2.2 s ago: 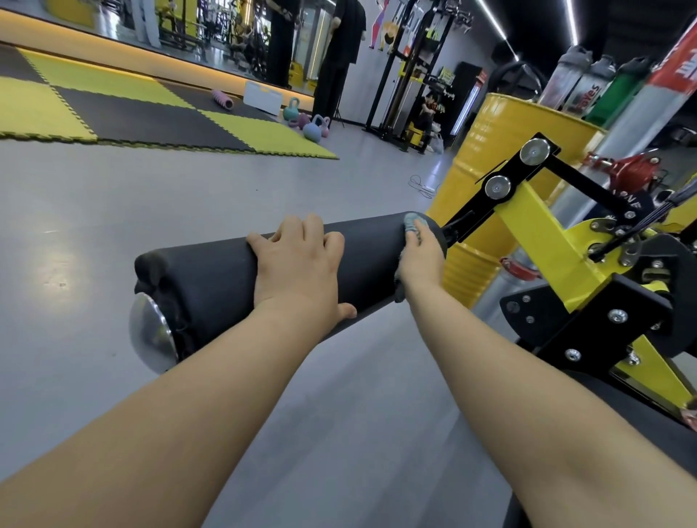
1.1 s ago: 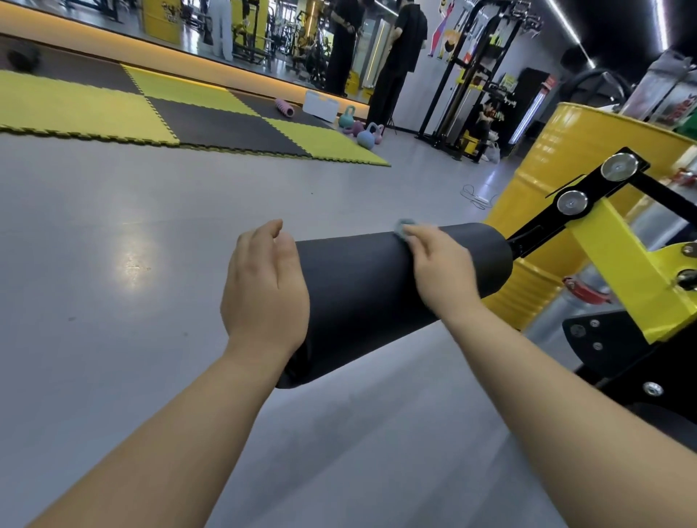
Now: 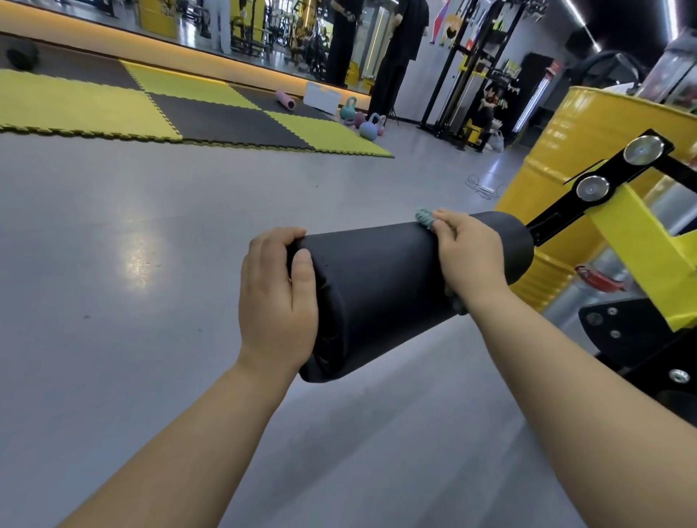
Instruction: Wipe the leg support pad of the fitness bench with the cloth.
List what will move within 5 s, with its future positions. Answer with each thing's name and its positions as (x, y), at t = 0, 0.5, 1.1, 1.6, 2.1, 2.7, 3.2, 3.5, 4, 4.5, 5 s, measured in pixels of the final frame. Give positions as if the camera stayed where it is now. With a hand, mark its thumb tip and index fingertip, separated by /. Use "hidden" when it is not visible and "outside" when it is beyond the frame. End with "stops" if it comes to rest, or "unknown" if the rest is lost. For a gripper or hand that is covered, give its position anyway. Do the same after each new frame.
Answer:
teal cleaning cloth: (427, 221) (436, 219) (405, 221) (437, 222) (433, 223) (439, 223) (417, 231) (441, 226) (473, 221) (523, 223) (513, 224)
black cylindrical leg support pad: (397, 283) (383, 274) (390, 282) (406, 289) (412, 292) (409, 291) (410, 290) (428, 281) (414, 277) stops
left hand: (296, 252)/(301, 233) (304, 260)/(309, 241) (323, 270)/(329, 249) (303, 241)/(304, 222) (323, 282)/(311, 235) (275, 237)/(277, 210) (296, 240)/(306, 225) (427, 237)/(412, 224) (456, 306)/(421, 230) stops
right hand: (425, 216)/(417, 211) (450, 219)/(439, 215) (412, 217)/(401, 214) (437, 223)/(426, 215) (443, 226)/(431, 216) (448, 224)/(436, 214) (446, 239)/(436, 224) (401, 264)/(386, 244) (474, 229)/(460, 218) (532, 232)/(524, 222) (516, 231)/(505, 223)

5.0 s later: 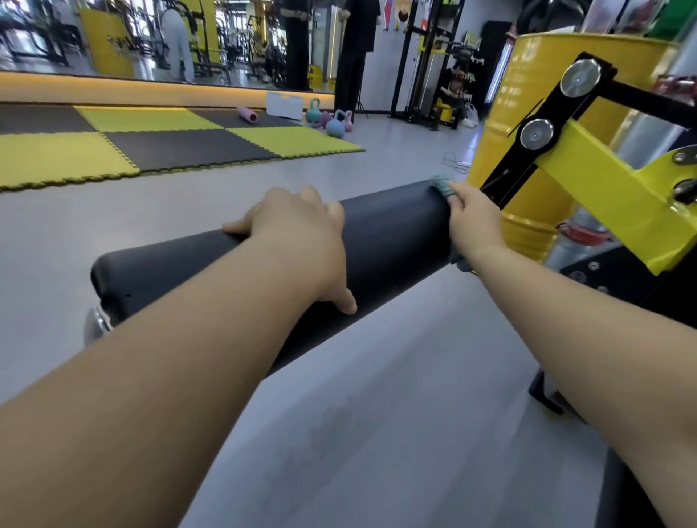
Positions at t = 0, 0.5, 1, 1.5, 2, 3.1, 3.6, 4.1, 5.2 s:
teal cleaning cloth: (443, 188) (403, 189) (332, 194) (281, 213) (221, 242) (200, 265) (93, 286) (174, 236) (408, 187)
black cylindrical leg support pad: (305, 274) (308, 278) (295, 281) (284, 287) (274, 290) (273, 294) (268, 293) (272, 293) (310, 267)
left hand: (360, 303)/(320, 215) (329, 277)/(304, 209) (273, 265)/(218, 229) (92, 240)/(148, 242) (84, 247)/(141, 246) (80, 254)/(132, 241) (75, 253)/(123, 247) (105, 239)/(131, 249) (367, 298)/(310, 213)
right hand: (447, 196)/(436, 189) (417, 193)/(401, 184) (339, 191)/(329, 187) (309, 222)/(287, 204) (270, 240)/(253, 221) (246, 281)/(216, 255) (181, 323)/(130, 306) (201, 246)/(182, 222) (410, 198)/(402, 181)

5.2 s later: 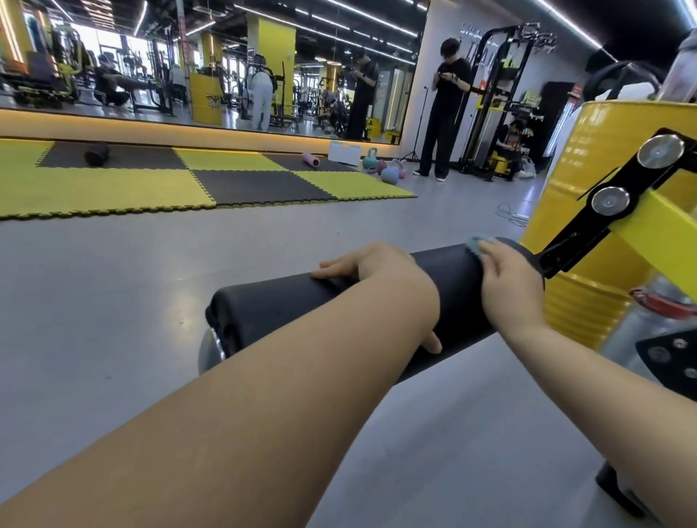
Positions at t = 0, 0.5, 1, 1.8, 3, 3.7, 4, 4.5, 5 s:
teal cleaning cloth: (477, 246) (532, 250) (487, 240) (384, 254) (372, 254) (333, 263) (371, 267) (242, 277) (499, 239)
black cylindrical leg support pad: (381, 314) (390, 315) (399, 316) (376, 329) (368, 330) (365, 333) (358, 337) (363, 340) (382, 330)
right hand: (479, 257)/(470, 240) (542, 258)/(529, 264) (485, 242)/(474, 236) (408, 250)/(394, 240) (373, 243)/(361, 243) (346, 270)/(333, 257) (400, 277)/(387, 260) (262, 300)/(246, 281) (511, 240)/(500, 234)

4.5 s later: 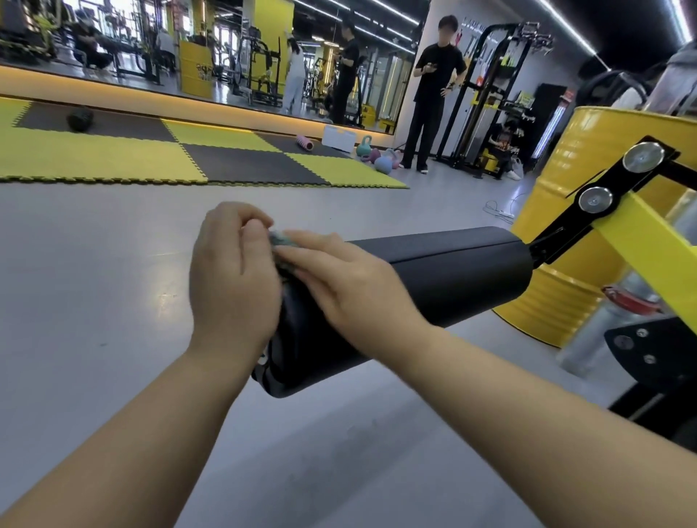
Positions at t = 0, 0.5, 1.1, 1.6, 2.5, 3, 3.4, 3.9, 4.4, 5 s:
teal cleaning cloth: (280, 240) (496, 227) (279, 249) (222, 277) (229, 290) (237, 358) (273, 244) (289, 229) (305, 214) (337, 243)
black cylindrical leg support pad: (387, 299) (395, 297) (399, 302) (363, 313) (366, 300) (369, 298) (383, 297) (404, 282) (421, 251) (421, 251)
left hand: (250, 226)/(268, 225) (341, 228)/(331, 232) (217, 240)/(245, 228) (243, 279)/(219, 235) (216, 292)/(232, 276) (252, 366)/(226, 324) (243, 231)/(272, 227) (310, 237)/(308, 263) (360, 241)/(344, 239) (316, 230)/(295, 250)
right hand: (298, 260)/(282, 244) (507, 228)/(497, 223) (289, 266)/(270, 248) (242, 197)/(217, 214) (297, 242)/(282, 238) (296, 239)/(280, 235) (295, 243)/(281, 238) (294, 263)/(295, 259) (385, 244)/(382, 230) (316, 282)/(305, 261)

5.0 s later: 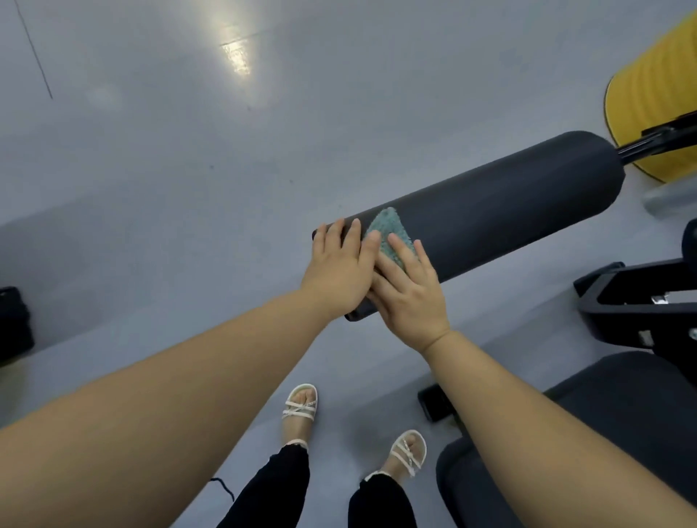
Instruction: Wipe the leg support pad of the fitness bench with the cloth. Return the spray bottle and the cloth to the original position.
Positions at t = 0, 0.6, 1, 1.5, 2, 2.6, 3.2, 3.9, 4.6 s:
teal cleaning cloth: (389, 234) (595, 145) (577, 204) (385, 298) (437, 349) outside outside outside outside
black cylindrical leg support pad: (474, 218) (459, 216) (471, 219) (478, 217) (460, 212) (460, 212) (460, 212) (460, 212) hidden
left hand: (371, 234)/(356, 219) (452, 241)/(426, 194) (450, 240)/(424, 194) (346, 246)/(351, 227) (465, 321)/(431, 302) outside outside outside outside
right hand: (368, 276)/(362, 253) (581, 168)/(591, 146) (546, 213)/(571, 200) (387, 291)/(409, 289) (463, 329)/(454, 322) outside outside outside outside

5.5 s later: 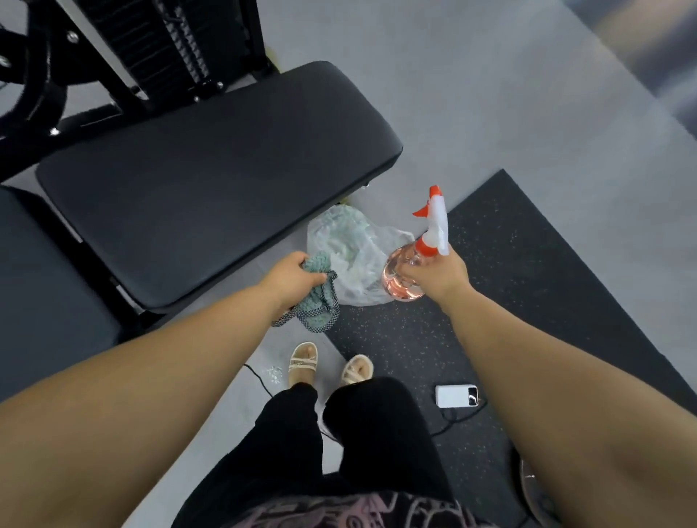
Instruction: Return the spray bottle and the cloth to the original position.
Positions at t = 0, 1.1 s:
teal cleaning cloth: (316, 294) (359, 250)
pink spray bottle with white and orange trigger: (415, 261) (405, 210)
left hand: (327, 273)/(320, 265) (355, 244)/(347, 240)
right hand: (402, 263)/(421, 243) (405, 217)/(402, 204)

